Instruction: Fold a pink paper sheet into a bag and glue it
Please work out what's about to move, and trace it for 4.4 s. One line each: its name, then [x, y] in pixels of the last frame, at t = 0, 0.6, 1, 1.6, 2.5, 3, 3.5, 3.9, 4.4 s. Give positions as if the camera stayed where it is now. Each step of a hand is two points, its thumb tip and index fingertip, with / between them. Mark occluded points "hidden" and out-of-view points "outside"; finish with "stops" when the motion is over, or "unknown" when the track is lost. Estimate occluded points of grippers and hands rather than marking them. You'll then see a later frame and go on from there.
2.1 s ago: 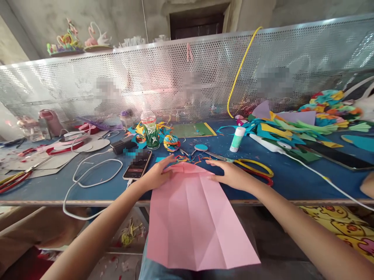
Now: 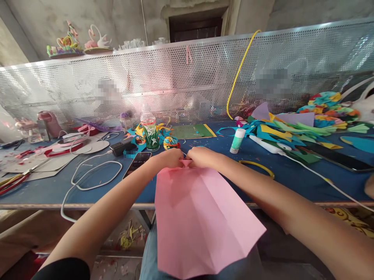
pink paper sheet: [200, 219] [211, 199] [209, 181] [199, 199] [198, 201] [198, 210] [198, 210] [199, 208] [197, 211]
left hand: [183, 165]/[178, 167] [173, 158]/[172, 161] [176, 167]/[171, 171] [178, 153]/[176, 158] [178, 168]/[183, 161] [185, 189]/[187, 168] [184, 175]/[190, 173] [181, 170]/[185, 162] [182, 170]/[182, 167]
right hand: [190, 165]/[190, 164] [215, 166]/[211, 165] [222, 203]/[221, 196] [221, 214]/[214, 194] [210, 167]/[199, 159] [208, 176]/[189, 169] [192, 183]/[185, 175] [198, 170]/[192, 160] [196, 170]/[194, 167]

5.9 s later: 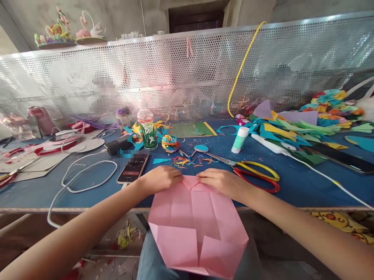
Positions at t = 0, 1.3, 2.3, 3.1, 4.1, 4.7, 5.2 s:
pink paper sheet: [198, 226] [198, 224] [199, 209] [184, 203] [197, 209] [183, 203] [182, 206]
left hand: [175, 180]/[180, 181] [175, 191]/[183, 181] [178, 173]/[178, 174] [172, 175]/[162, 168] [192, 167]/[192, 169] [181, 170]/[178, 165] [189, 166]/[184, 163]
right hand: [208, 180]/[196, 182] [209, 190]/[197, 181] [204, 172]/[204, 177] [213, 175]/[206, 173] [207, 171]/[209, 175] [203, 170]/[204, 172] [202, 170]/[203, 169]

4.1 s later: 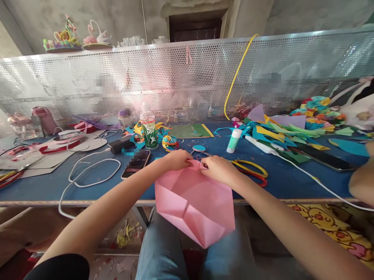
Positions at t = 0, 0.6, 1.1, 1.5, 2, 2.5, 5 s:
pink paper sheet: [195, 201] [183, 196] [182, 199] [180, 199] [180, 198] [180, 198] [193, 203]
left hand: [191, 164]/[190, 166] [181, 167]/[178, 163] [188, 163]/[183, 161] [186, 165]/[182, 162] [186, 165]/[182, 163] [186, 165]/[181, 163] [196, 154]/[191, 154]
right hand: [204, 168]/[206, 171] [201, 167]/[201, 169] [200, 167]/[200, 166] [200, 167]/[200, 167] [199, 168]/[200, 167] [201, 167]/[200, 167] [197, 167]/[194, 168]

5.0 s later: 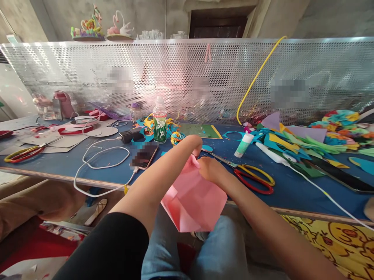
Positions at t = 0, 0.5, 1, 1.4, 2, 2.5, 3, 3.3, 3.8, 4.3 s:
pink paper sheet: [194, 198] [194, 200] [192, 197] [197, 190] [212, 183] [214, 180] [211, 185] [212, 182] [210, 169] [210, 169]
right hand: [203, 165]/[199, 165] [202, 166]/[199, 166] [202, 165]/[199, 166] [211, 162]/[200, 157] [200, 185]/[197, 181] [200, 202]/[199, 198] [199, 193]/[202, 204] [202, 200]/[204, 199] [196, 191]/[195, 187] [191, 183]/[197, 188]

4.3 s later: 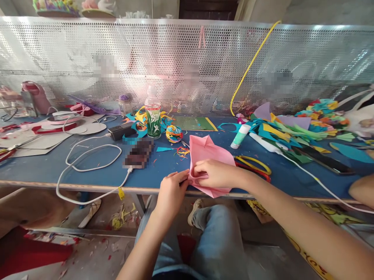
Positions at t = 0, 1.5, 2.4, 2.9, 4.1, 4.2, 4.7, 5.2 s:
pink paper sheet: [210, 163] [215, 158] [217, 160] [218, 160] [218, 164] [218, 164] [219, 159] [225, 159]
left hand: [189, 180]/[193, 172] [190, 186]/[191, 169] [192, 184]/[194, 173] [194, 181]/[198, 179] [182, 176]/[182, 171] [182, 169]/[182, 163] [240, 192]/[237, 174] [233, 182]/[234, 182]
right hand: [192, 180]/[198, 184] [201, 182]/[208, 188] [203, 182]/[203, 189] [202, 180]/[203, 188] [248, 192]/[250, 169] [257, 199]/[260, 186] [238, 193]/[235, 194] [238, 191]/[234, 184]

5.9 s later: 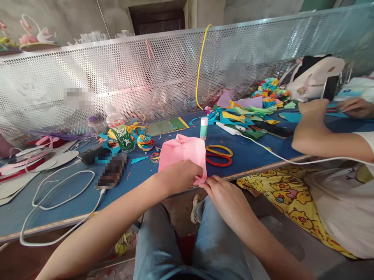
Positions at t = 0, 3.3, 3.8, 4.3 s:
pink paper sheet: [182, 159] [171, 163] stops
left hand: [194, 178]/[197, 182] [197, 168]/[193, 165] stops
right hand: [205, 184]/[208, 188] [204, 165]/[203, 167] stops

